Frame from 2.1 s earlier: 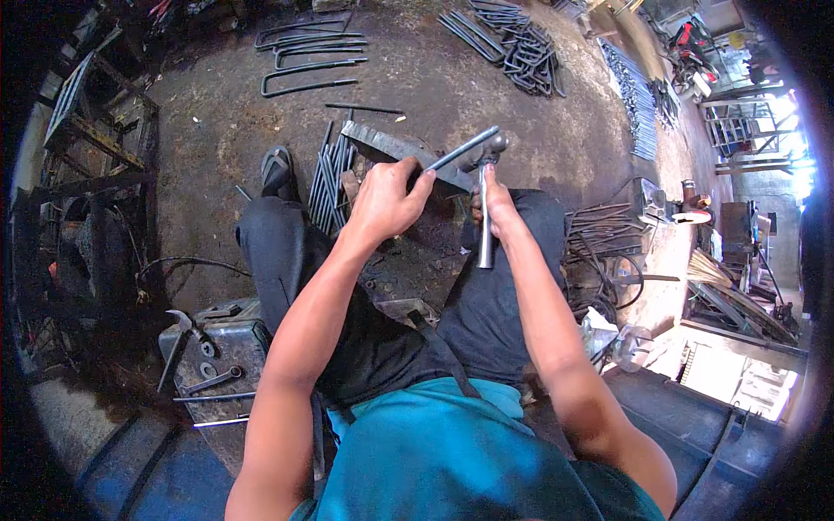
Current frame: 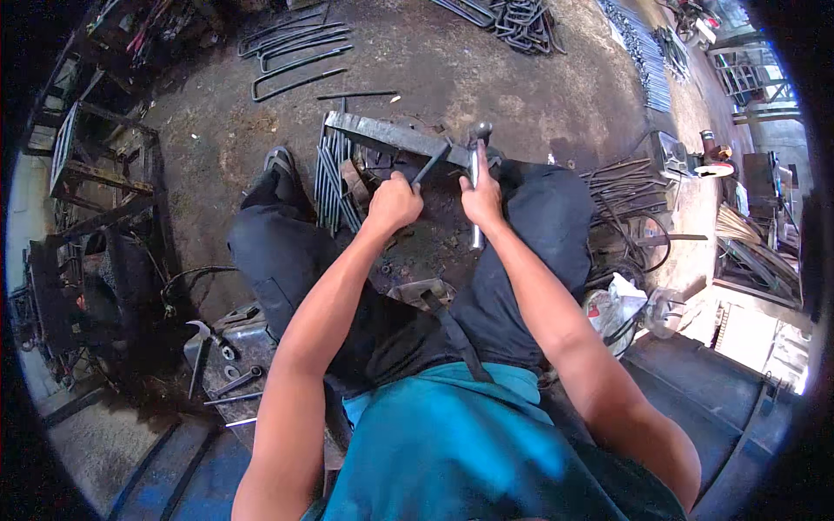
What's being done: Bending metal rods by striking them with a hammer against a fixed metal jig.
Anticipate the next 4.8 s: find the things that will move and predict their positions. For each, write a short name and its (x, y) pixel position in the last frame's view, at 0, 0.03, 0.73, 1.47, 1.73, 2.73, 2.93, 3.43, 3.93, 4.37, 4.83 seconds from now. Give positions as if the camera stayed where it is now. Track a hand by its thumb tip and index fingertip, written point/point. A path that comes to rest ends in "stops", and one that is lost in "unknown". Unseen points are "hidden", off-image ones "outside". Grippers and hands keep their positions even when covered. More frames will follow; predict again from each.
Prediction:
ball-peen hammer with steel handle: (478, 176) (478, 176) (479, 165) (473, 179) (469, 181) (468, 162) (465, 180) (471, 161) (486, 162) (475, 179) (474, 164)
straight steel rod: (407, 195) (406, 196) (402, 210) (436, 213) (433, 216) (427, 215) (425, 213) (424, 216) (424, 216) (425, 216) (418, 218)
left hand: (416, 186)/(399, 187) (417, 187)/(399, 188) (421, 187)/(410, 204) (433, 183)/(444, 210) (436, 185)/(441, 209) (433, 191)/(430, 208) (434, 190)/(430, 207) (428, 193)/(424, 209) stops
right hand: (463, 180)/(484, 141) (463, 179)/(484, 141) (469, 173)/(490, 132) (461, 185)/(471, 144) (465, 185)/(470, 143) (460, 173)/(470, 131) (462, 185)/(462, 143) (462, 174)/(472, 132) (477, 171)/(493, 133) (471, 184)/(480, 144) (462, 172)/(475, 161)

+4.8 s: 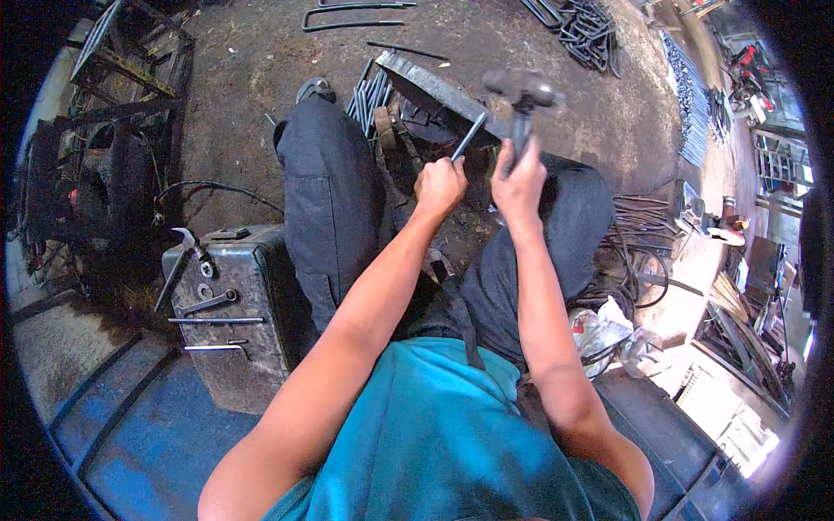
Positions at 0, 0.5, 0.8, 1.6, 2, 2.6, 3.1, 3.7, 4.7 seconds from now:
ball-peen hammer with steel handle: (519, 141) (526, 142) (507, 148) (499, 146) (474, 139) (479, 144) (481, 144) (486, 143) (487, 141)
straight steel rod: (443, 180) (445, 180) (447, 179) (447, 132) (459, 88) (452, 120) (440, 124) (432, 114) (418, 116)
left hand: (461, 160)/(448, 173) (465, 163)/(450, 176) (465, 165)/(452, 175) (457, 123)/(448, 146) (463, 73)/(461, 110) (465, 121)/(461, 122) (455, 124)/(450, 120) (446, 109)/(448, 104) (427, 86)/(433, 106)
right hand: (505, 144)/(520, 138) (517, 148)/(536, 141) (497, 147)/(513, 152) (487, 152)/(497, 154) (462, 148)/(480, 144) (465, 144)/(481, 146) (465, 142)/(484, 146) (467, 142)/(485, 147) (468, 145)/(482, 153)

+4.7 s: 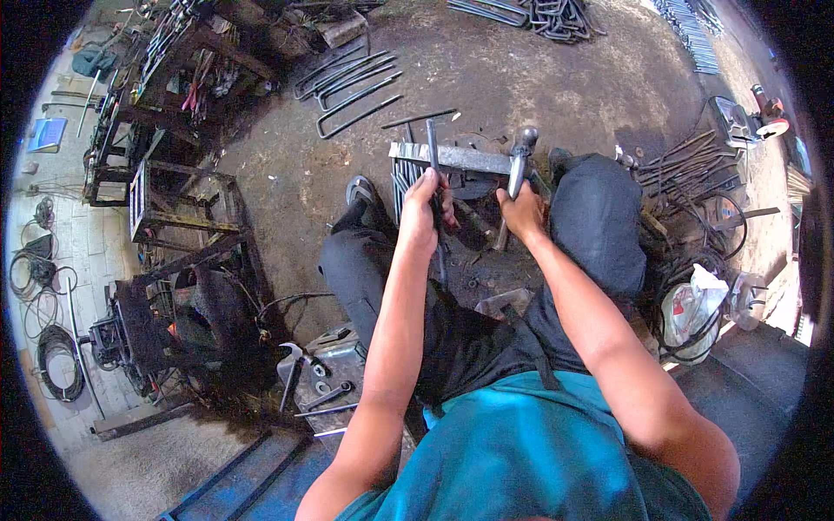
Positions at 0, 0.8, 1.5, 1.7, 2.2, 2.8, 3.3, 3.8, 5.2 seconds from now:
ball-peen hammer with steel handle: (515, 180) (513, 180) (518, 181) (518, 181) (511, 179) (509, 179) (517, 178) (530, 196) (527, 172)
straight steel rod: (437, 198) (436, 208) (439, 212) (454, 212) (471, 215) (473, 221) (472, 225) (476, 226) (441, 215)
left hand: (430, 170)/(445, 183) (426, 170)/(435, 197) (429, 173)/(437, 202) (452, 173)/(458, 201) (482, 180)/(492, 195) (479, 194)/(494, 203) (477, 198)/(487, 211) (485, 196)/(491, 222) (461, 199)/(446, 215)
right hand: (500, 192)/(515, 192) (496, 193)/(510, 200) (510, 201)/(521, 192) (506, 197)/(521, 187) (500, 196)/(517, 192) (506, 187)/(500, 191) (503, 187)/(509, 191) (523, 190)/(524, 198) (510, 179)/(525, 185)

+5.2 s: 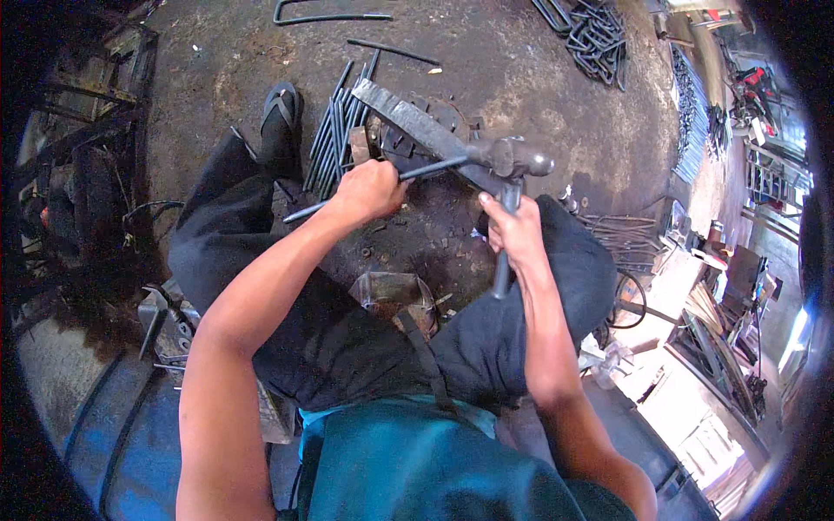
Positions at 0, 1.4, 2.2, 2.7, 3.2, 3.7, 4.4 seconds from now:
ball-peen hammer with steel handle: (508, 202) (510, 212) (505, 204) (504, 207) (502, 203) (504, 206) (545, 202)
straight steel rod: (378, 186) (389, 201) (393, 190) (384, 190) (381, 189) (378, 188) (382, 179)
left hand: (410, 180)/(383, 186) (416, 208)/(389, 213) (427, 186)/(398, 196) (408, 187)/(390, 191) (409, 184)/(390, 188) (404, 185)/(385, 188) (419, 182)/(386, 188)
right hand: (485, 198)/(497, 212) (486, 213)/(501, 214) (482, 215)/(496, 212) (483, 214)/(497, 212) (482, 215)/(491, 211) (483, 214)/(494, 216) (511, 205)/(525, 205)

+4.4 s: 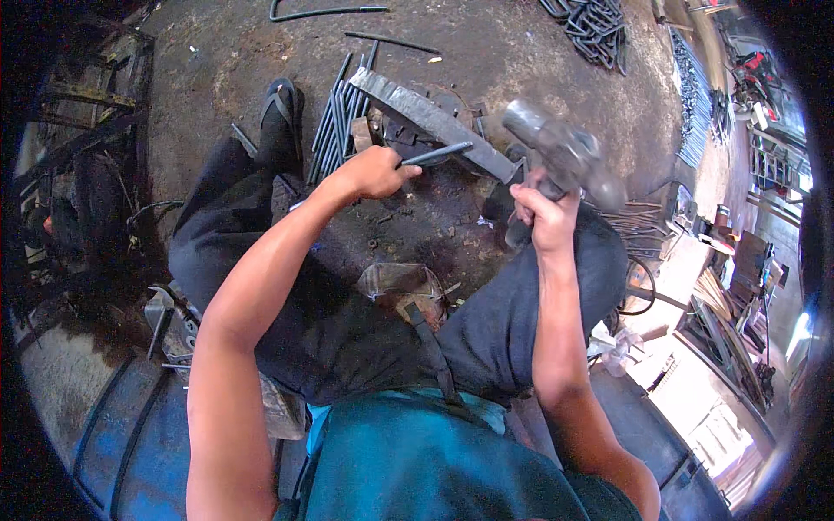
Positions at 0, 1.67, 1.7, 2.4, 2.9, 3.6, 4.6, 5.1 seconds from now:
ball-peen hammer with steel handle: (547, 182) (495, 181) (496, 181) (482, 183) (476, 186) (492, 187) (484, 170) (476, 174)
left hand: (420, 170)/(388, 177) (413, 141)/(390, 157) stops
right hand: (513, 187)/(527, 187) (471, 185)/(479, 187) (471, 184)/(479, 187) (466, 175)/(474, 183) (456, 183)/(467, 189) (490, 156)/(481, 169) (467, 163)/(469, 168) (456, 179)/(464, 198)

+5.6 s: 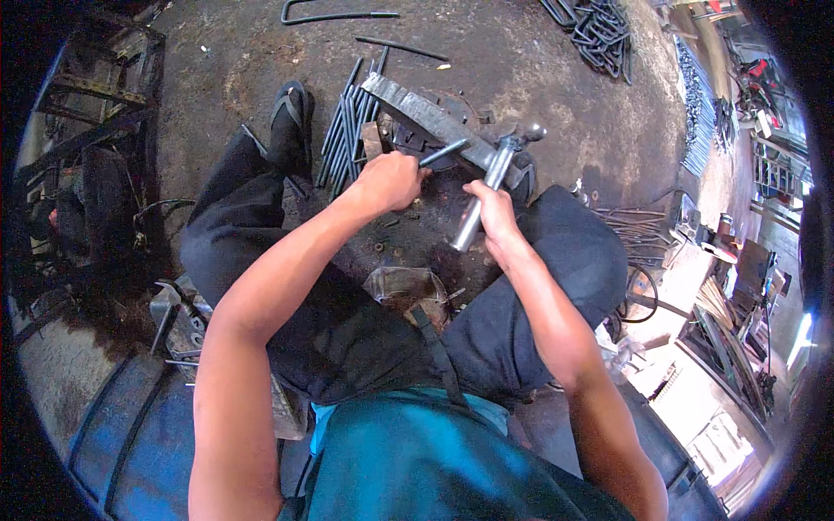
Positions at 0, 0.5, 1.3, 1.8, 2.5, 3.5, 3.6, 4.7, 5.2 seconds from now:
ball-peen hammer with steel handle: (493, 180) (506, 168) (495, 173) (476, 186) (481, 182) (491, 177) (495, 181) (523, 210) (525, 202)
straight steel rod: (395, 177) (400, 175) (396, 173) (390, 174) (391, 173) (402, 170) (402, 170) (399, 168) (412, 155)
left hand: (427, 172)/(405, 177) (427, 172)/(404, 179) (426, 166)/(403, 171) (423, 168)/(398, 173) (424, 167)/(397, 175) (439, 166)/(410, 170) (437, 165)/(409, 171) (415, 177)/(410, 169) (429, 166)/(414, 161)
right hand: (471, 185)/(469, 198) (482, 175)/(483, 191) (462, 195)/(466, 215) (445, 209)/(455, 225) (445, 204)/(451, 224) (465, 200)/(480, 205) (470, 206)/(485, 211) (513, 205)/(513, 204) (505, 197)/(512, 197)

